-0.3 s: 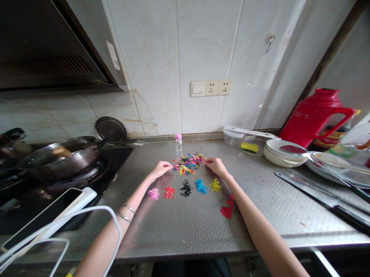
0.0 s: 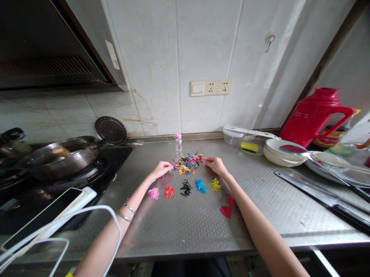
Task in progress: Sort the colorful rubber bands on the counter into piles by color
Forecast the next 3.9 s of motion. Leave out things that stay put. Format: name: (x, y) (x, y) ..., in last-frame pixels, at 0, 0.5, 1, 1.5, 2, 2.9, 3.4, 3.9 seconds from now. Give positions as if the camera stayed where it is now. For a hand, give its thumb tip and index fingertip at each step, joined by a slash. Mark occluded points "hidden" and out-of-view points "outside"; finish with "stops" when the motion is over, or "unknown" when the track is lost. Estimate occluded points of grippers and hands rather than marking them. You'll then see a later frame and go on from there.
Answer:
yellow rubber band: hidden (183, 163) (187, 168) (188, 169) (188, 170) (211, 179) hidden hidden
pink rubber band: (203, 160) (192, 164) (188, 168) (190, 166) (192, 165) (204, 158) (199, 161) hidden
left hand: (174, 167)/(174, 170) (183, 169)/(184, 163) (188, 171)/(187, 170) (188, 171)/(187, 171) (188, 172)/(187, 171) (210, 179)/(211, 177) (176, 159)/(176, 160) (166, 161)/(167, 163)
right hand: (207, 163)/(205, 161) (194, 167)/(192, 168) (189, 170)/(187, 172) (191, 169)/(188, 170) (193, 168)/(191, 168) (204, 158)/(202, 158) (200, 163)/(197, 163) unknown

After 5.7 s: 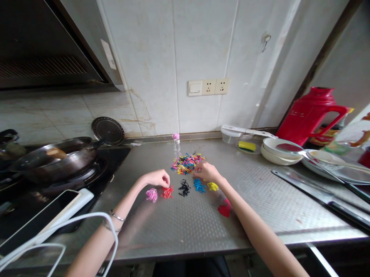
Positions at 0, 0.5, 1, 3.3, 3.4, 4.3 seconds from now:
yellow rubber band: hidden (193, 171) (204, 170) hidden hidden hidden
yellow rubber band: hidden hidden hidden (177, 171) (180, 172) (211, 181)
left hand: (168, 187)/(168, 188) (170, 182)/(169, 184) (173, 175)/(174, 177) (176, 172)/(176, 175) unknown
right hand: (194, 173)/(195, 171) (194, 172)/(194, 172) (207, 169)/(206, 171) (207, 169)/(205, 169) (208, 169)/(205, 169) (211, 165)/(208, 165)

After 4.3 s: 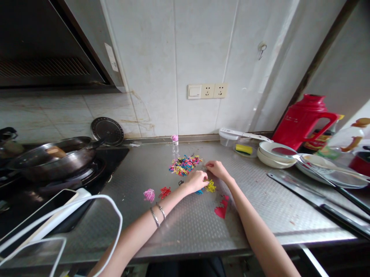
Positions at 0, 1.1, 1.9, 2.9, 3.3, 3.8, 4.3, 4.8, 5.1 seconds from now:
yellow rubber band: hidden (200, 159) (208, 174) hidden hidden hidden hidden hidden hidden
black rubber band: hidden hidden hidden hidden (193, 156) (189, 158) (180, 184) hidden hidden
left hand: (207, 182)/(206, 181) (167, 166)/(169, 167) (167, 169)/(168, 170) (166, 169)/(167, 170) (165, 169)/(167, 170) (165, 169)/(167, 170) (165, 169)/(167, 171) (172, 161)/(172, 161) (178, 156)/(179, 157)
right hand: (208, 167)/(205, 167) (203, 160)/(200, 159) (212, 174)/(207, 174) (194, 156)/(193, 156) (195, 155)/(194, 155) (191, 158)/(189, 158) (184, 184)/(182, 185) (189, 172)/(189, 175) (194, 168)/(194, 172)

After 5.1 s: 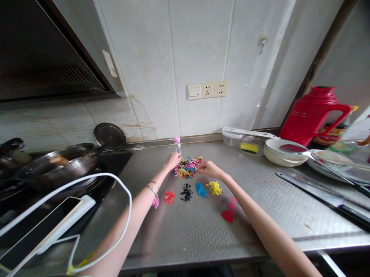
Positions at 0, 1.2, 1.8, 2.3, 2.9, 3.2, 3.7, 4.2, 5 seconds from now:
pink rubber band: hidden (181, 157) (154, 181) (150, 194) hidden hidden hidden hidden hidden
yellow rubber band: hidden hidden hidden (189, 174) (194, 168) (207, 174) hidden hidden hidden
left hand: (181, 158)/(182, 159) (181, 156)/(182, 158) (154, 181)/(153, 183) (150, 192)/(149, 194) (168, 182)/(168, 184) (172, 176)/(173, 178) (173, 173)/(175, 172) (179, 175)/(178, 175) (176, 174)/(176, 176)
right hand: (198, 170)/(198, 173) (200, 169)/(202, 173) (193, 175)/(191, 174) (191, 176)/(188, 174) (195, 170)/(194, 170) (208, 172)/(207, 174) (218, 178)/(216, 179) stops

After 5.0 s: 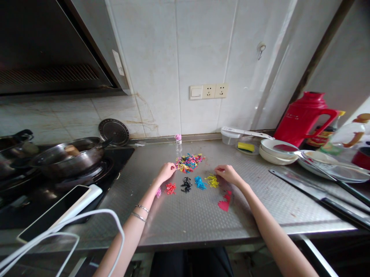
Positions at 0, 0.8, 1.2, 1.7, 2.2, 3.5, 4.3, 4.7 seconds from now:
pink rubber band: (176, 168) (181, 168) (182, 169) (182, 168) (180, 168) (156, 188) hidden hidden
yellow rubber band: (177, 168) (183, 169) (184, 169) (185, 168) (191, 166) (197, 165) (210, 176) hidden
left hand: (177, 169)/(177, 170) (182, 170)/(182, 170) (183, 172)/(184, 173) (184, 172)/(184, 174) (182, 171)/(181, 173) (157, 188)/(156, 190) (171, 165)/(174, 165) (171, 165)/(174, 164)
right hand: (217, 171)/(215, 172) (184, 174)/(179, 167) (185, 173)/(184, 173) (186, 172)/(187, 173) (191, 168)/(191, 170) (198, 166)/(196, 167) (216, 174)/(210, 173) (219, 168)/(213, 168)

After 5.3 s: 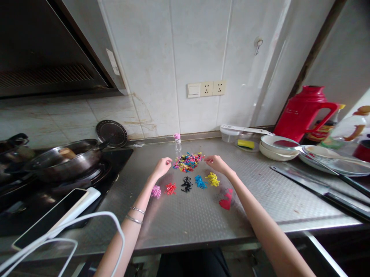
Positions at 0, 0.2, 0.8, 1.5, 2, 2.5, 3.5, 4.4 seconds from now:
yellow rubber band: hidden hidden (198, 158) (208, 163) hidden hidden hidden hidden
yellow rubber band: hidden hidden hidden hidden (181, 167) (180, 167) (212, 172) hidden
left hand: (171, 164)/(173, 162) (171, 164)/(173, 163) (168, 166)/(171, 165) (169, 168)/(170, 167) (180, 171)/(181, 170) (181, 168)/(181, 170) (210, 171)/(212, 172) (163, 163)/(165, 163)
right hand: (209, 162)/(204, 161) (202, 160)/(200, 161) (199, 160)/(199, 161) (211, 164)/(209, 165) (213, 169)/(211, 169) (214, 168)/(211, 169) (216, 163)/(211, 163) (216, 164)/(212, 163)

